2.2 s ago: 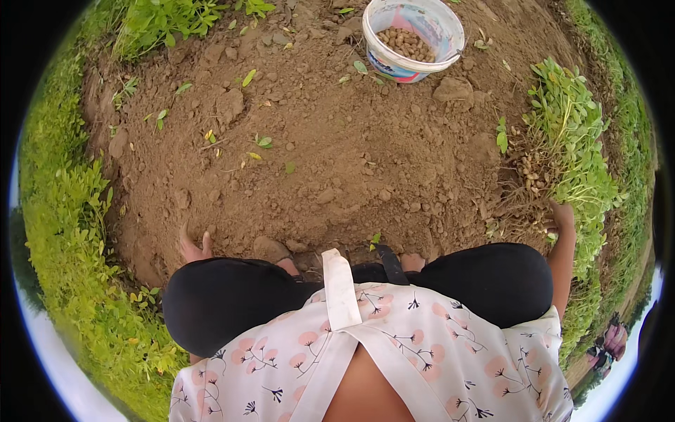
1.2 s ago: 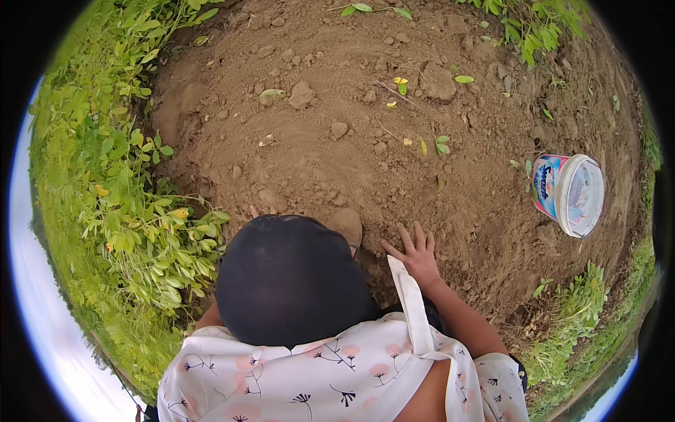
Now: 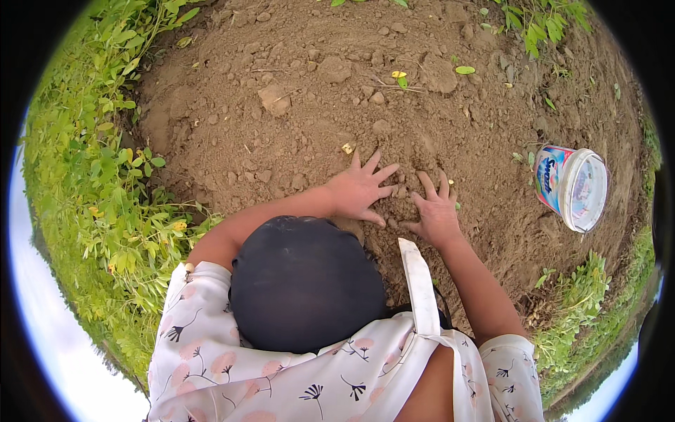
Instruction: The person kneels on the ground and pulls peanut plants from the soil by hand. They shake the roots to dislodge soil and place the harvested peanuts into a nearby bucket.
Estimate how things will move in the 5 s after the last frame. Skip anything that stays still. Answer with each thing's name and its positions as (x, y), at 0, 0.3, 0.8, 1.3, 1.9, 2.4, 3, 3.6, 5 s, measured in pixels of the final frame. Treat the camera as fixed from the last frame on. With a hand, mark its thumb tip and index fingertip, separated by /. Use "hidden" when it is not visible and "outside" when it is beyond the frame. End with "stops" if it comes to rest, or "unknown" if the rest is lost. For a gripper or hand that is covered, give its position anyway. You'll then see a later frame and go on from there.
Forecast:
left hand: (380, 222)/(396, 187) (377, 212)/(391, 209) (373, 175)/(374, 167) (287, 141)/(286, 119) (370, 213)/(391, 175) (364, 189)/(376, 179) (358, 188)/(371, 173) (349, 169)/(357, 152) (267, 167)/(247, 159)
right hand: (410, 225)/(414, 195) (437, 250)/(438, 226) (436, 211)/(445, 190) (464, 200)/(467, 183) (422, 211)/(433, 176) (428, 234)/(434, 220) (432, 252)/(425, 237) (455, 237)/(458, 217) (447, 220)/(466, 203)

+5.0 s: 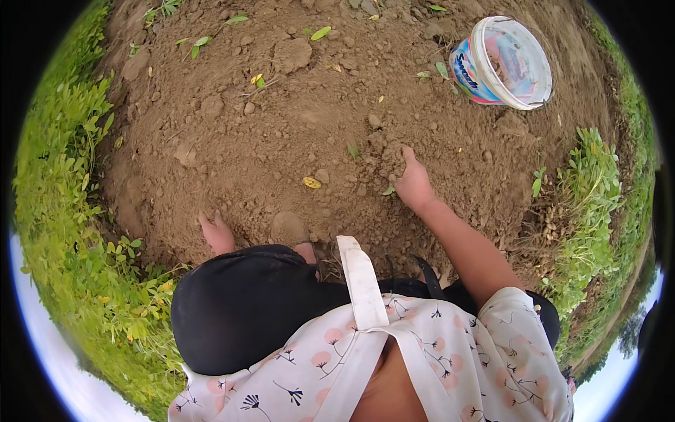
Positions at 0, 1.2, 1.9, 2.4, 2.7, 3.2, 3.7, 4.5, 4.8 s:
left hand: (216, 211)/(200, 212) (221, 176)/(204, 159) (285, 203)/(275, 173) (191, 200)/(173, 201) (188, 181)/(167, 181) (235, 65)/(216, 55) (220, 77)/(206, 68) (273, 201)/(255, 177) (227, 117)/(211, 102)
right hand: (389, 176)/(400, 149) (378, 102)/(400, 73) (356, 203)/(348, 173) (395, 175)/(393, 144) (377, 173)/(374, 134) (384, 161)/(382, 128) (377, 155)/(374, 131) (374, 164)/(371, 132) (337, 149)/(327, 108)

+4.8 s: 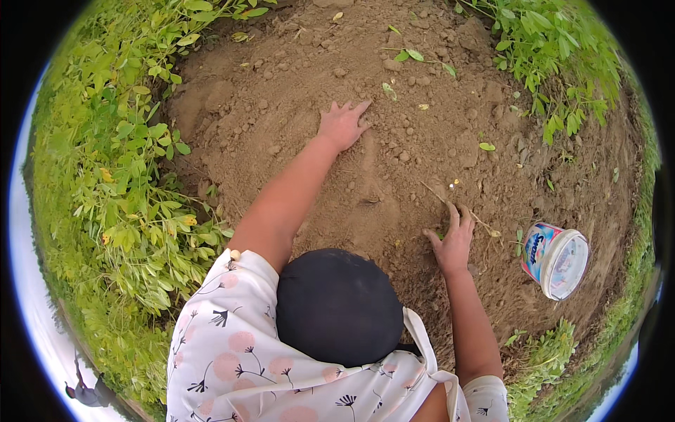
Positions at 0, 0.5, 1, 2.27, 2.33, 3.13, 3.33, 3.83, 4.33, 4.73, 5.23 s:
white plastic bucket with pink and blue label: (555, 260) (555, 260) (555, 260) (555, 260) (555, 260) (553, 254) (584, 235) (592, 182) stops
left hand: (370, 129)/(367, 103) (343, 36)/(326, 15) (342, 44)/(338, 37) (374, 90)/(368, 68) (365, 88)/(357, 66) (420, 126)/(416, 121) (405, 145)/(405, 141) (379, 154)/(384, 154) (526, 196)/(524, 162) (514, 194)/(517, 167) (429, 237)/(441, 196)
right hand: (430, 235)/(451, 205) (435, 229)/(453, 205) (437, 234)/(456, 211) (547, 266)/(558, 244) (553, 281)/(570, 263) (554, 288)/(552, 284) (580, 271)/(576, 267) (591, 200)/(583, 200) (530, 203)/(534, 184) (599, 186)/(610, 181) (486, 233)/(475, 213)

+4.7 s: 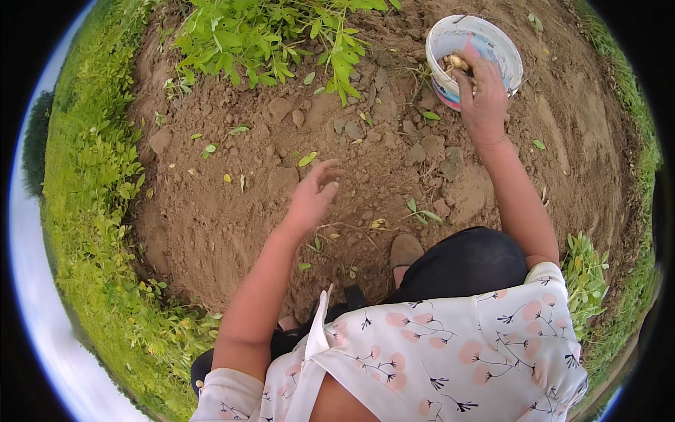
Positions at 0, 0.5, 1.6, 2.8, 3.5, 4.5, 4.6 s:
left hand: (335, 191)/(329, 159) (319, 259)/(305, 223) (313, 249)/(285, 215) (294, 234)/(284, 229) (289, 234)/(276, 220) (300, 253)/(291, 221) (279, 240)/(259, 214)
right hand: (443, 78)/(450, 57) (376, 222)/(349, 214) (427, 166)/(419, 138) (479, 156)/(490, 148) (433, 156)/(434, 147) (493, 210)/(503, 178) (515, 194)/(533, 169)

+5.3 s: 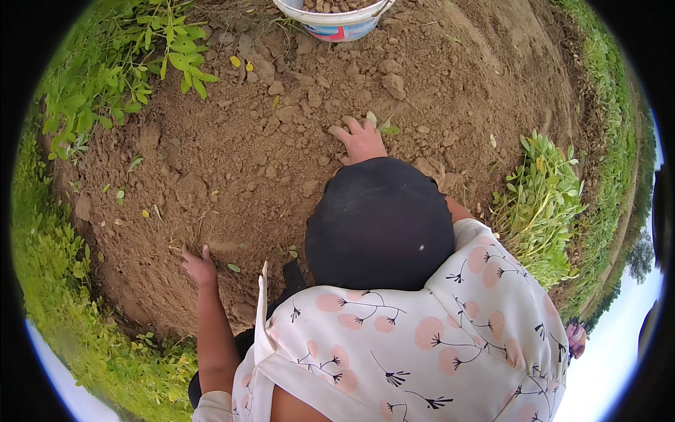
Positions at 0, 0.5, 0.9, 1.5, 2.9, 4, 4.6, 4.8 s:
left hand: (204, 246)/(180, 243) (207, 245)/(189, 245) (229, 247)/(195, 248) (231, 247)/(203, 245) (235, 217)/(235, 217) (247, 238)/(210, 208) stops
right hand: (337, 157)/(333, 125) (390, 74)/(405, 57) (327, 148)/(320, 121) (318, 171)/(310, 153) (345, 143)/(335, 133) (341, 119)/(350, 103) (312, 158)/(289, 158) (355, 97)/(348, 78)

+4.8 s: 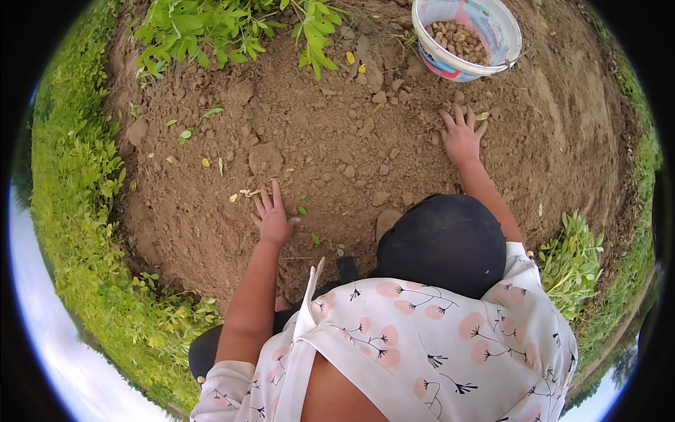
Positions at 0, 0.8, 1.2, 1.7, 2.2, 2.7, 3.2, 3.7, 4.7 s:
right hand: (443, 132)/(442, 113) (443, 158)/(456, 145) (474, 125)/(486, 121) unknown

